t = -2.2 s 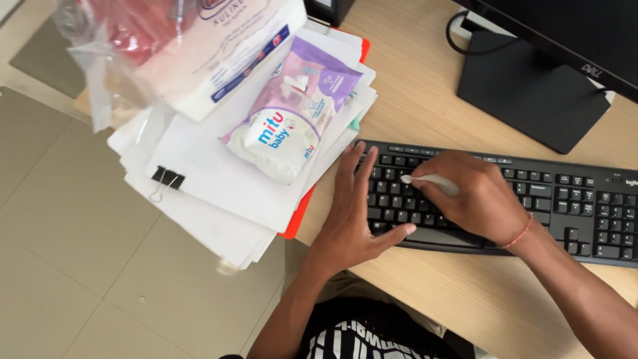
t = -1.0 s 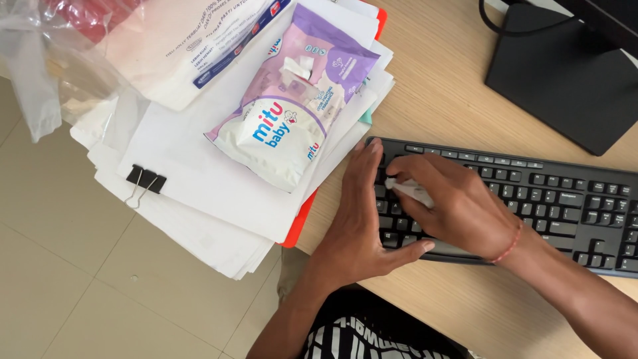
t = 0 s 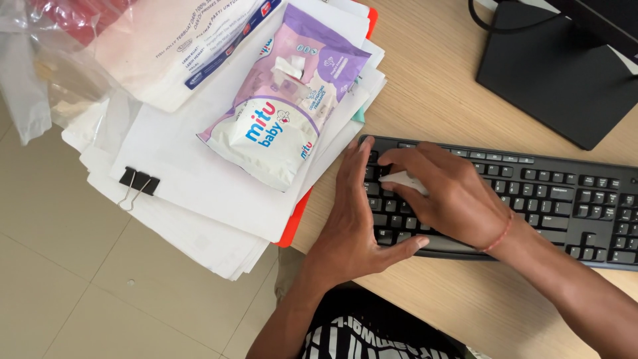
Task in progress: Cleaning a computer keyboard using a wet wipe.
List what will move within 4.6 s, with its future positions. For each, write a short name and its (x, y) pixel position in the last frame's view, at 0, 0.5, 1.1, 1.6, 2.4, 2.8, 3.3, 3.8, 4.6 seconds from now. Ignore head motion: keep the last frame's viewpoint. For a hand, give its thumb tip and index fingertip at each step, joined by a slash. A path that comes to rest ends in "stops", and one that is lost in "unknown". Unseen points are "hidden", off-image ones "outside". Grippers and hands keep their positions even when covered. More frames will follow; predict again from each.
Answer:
white wet wipe: (403, 181) (393, 180) (377, 182) (379, 173) (396, 180) (375, 177) (393, 165) (414, 174) (434, 172)
left hand: (425, 243)/(363, 146) (424, 245)/(357, 146) (422, 256)/(345, 143) (416, 258)/(336, 142) (416, 256)/(336, 142) (415, 253)/(334, 142) (417, 251)/(335, 141) (414, 251)/(334, 144) (412, 244)/(342, 140)
right hand: (391, 191)/(385, 158) (392, 196)/(376, 161) (377, 193)/(361, 160) (374, 186)/(360, 155) (393, 194)/(382, 166) (367, 190)/(364, 164) (377, 176)/(390, 145) (411, 188)/(412, 160) (427, 181)/(413, 174)

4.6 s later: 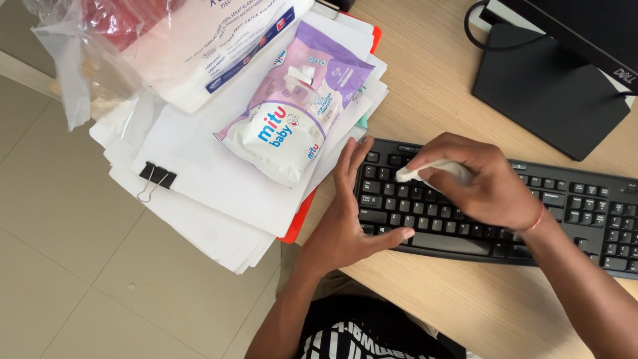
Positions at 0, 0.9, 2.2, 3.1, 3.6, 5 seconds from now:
white wet wipe: (433, 171) (382, 179) (389, 179) (391, 181) stops
right hand: (426, 180)/(413, 172) (401, 190)/(377, 167) (402, 189)/(382, 167) (394, 192)/(376, 169) (397, 192)/(377, 169) (394, 194)/(375, 178)

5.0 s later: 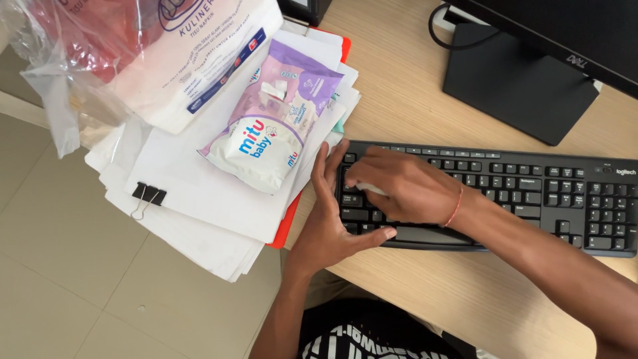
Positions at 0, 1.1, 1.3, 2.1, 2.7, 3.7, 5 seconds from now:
white wet wipe: (370, 187) (379, 190) (371, 188) (381, 185) (371, 182) (412, 174) (372, 194)
right hand: (373, 196)/(352, 182) (376, 201)/(362, 183) (371, 197)/(355, 178) (376, 191)/(367, 172) (364, 191)/(355, 167) (399, 185)/(391, 178) (374, 203)/(362, 188)

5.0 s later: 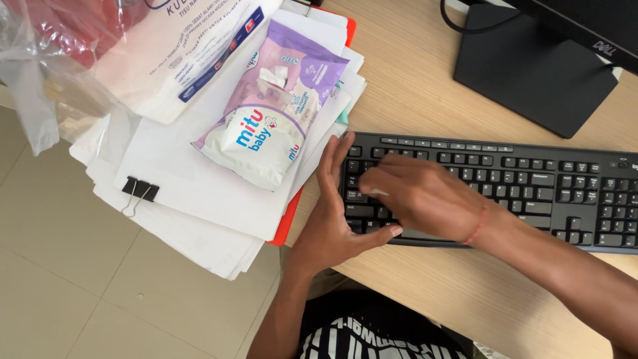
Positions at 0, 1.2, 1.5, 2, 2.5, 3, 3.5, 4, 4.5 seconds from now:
white wet wipe: (378, 192) (373, 187) (371, 194) (368, 198) (384, 189) (362, 196) (362, 206) (380, 206) (420, 207)
right hand: (380, 201)/(367, 187) (371, 201)/(361, 182) (373, 207)/(360, 193) (381, 206)/(366, 195) (376, 201)/(372, 189) (383, 206)/(362, 192) (371, 219)/(358, 202) (384, 217)/(373, 204) (417, 216)/(412, 200)

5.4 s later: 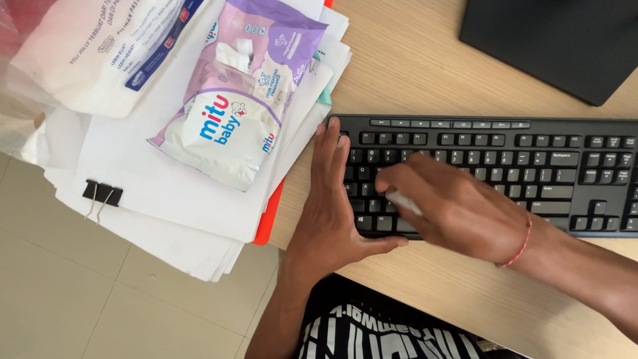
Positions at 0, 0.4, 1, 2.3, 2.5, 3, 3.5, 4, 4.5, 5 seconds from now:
white wet wipe: (403, 201) (403, 202) (400, 204) (421, 188) (421, 201) (420, 203) (444, 187) (458, 185) (436, 192) (442, 203)
right hand: (401, 206)/(387, 181) (397, 207)/(387, 187) (428, 198)/(391, 195) (421, 194)/(407, 176) (417, 200)/(408, 196) (423, 197)/(412, 192) (429, 199)/(431, 187) (446, 186)/(447, 178) (432, 192)/(427, 181) (433, 204)/(433, 197)

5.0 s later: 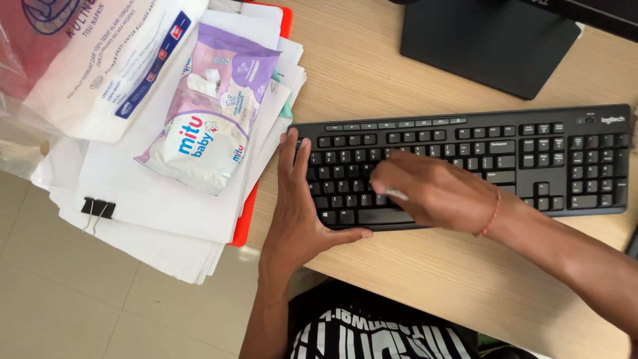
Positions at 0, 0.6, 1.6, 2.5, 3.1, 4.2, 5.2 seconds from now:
white wet wipe: (395, 193) (391, 186) (399, 196) (416, 167) (438, 149) (382, 162) (386, 174)
left hand: (372, 238)/(302, 140) (368, 238)/(306, 137) (371, 234)/(347, 122) (376, 230)/(353, 115) stops
right hand: (389, 195)/(385, 188) (386, 189)/(382, 181) (391, 204)/(390, 193) (400, 171)/(408, 161) (420, 157)/(428, 137) (401, 162)/(388, 153) (423, 174)/(391, 168)

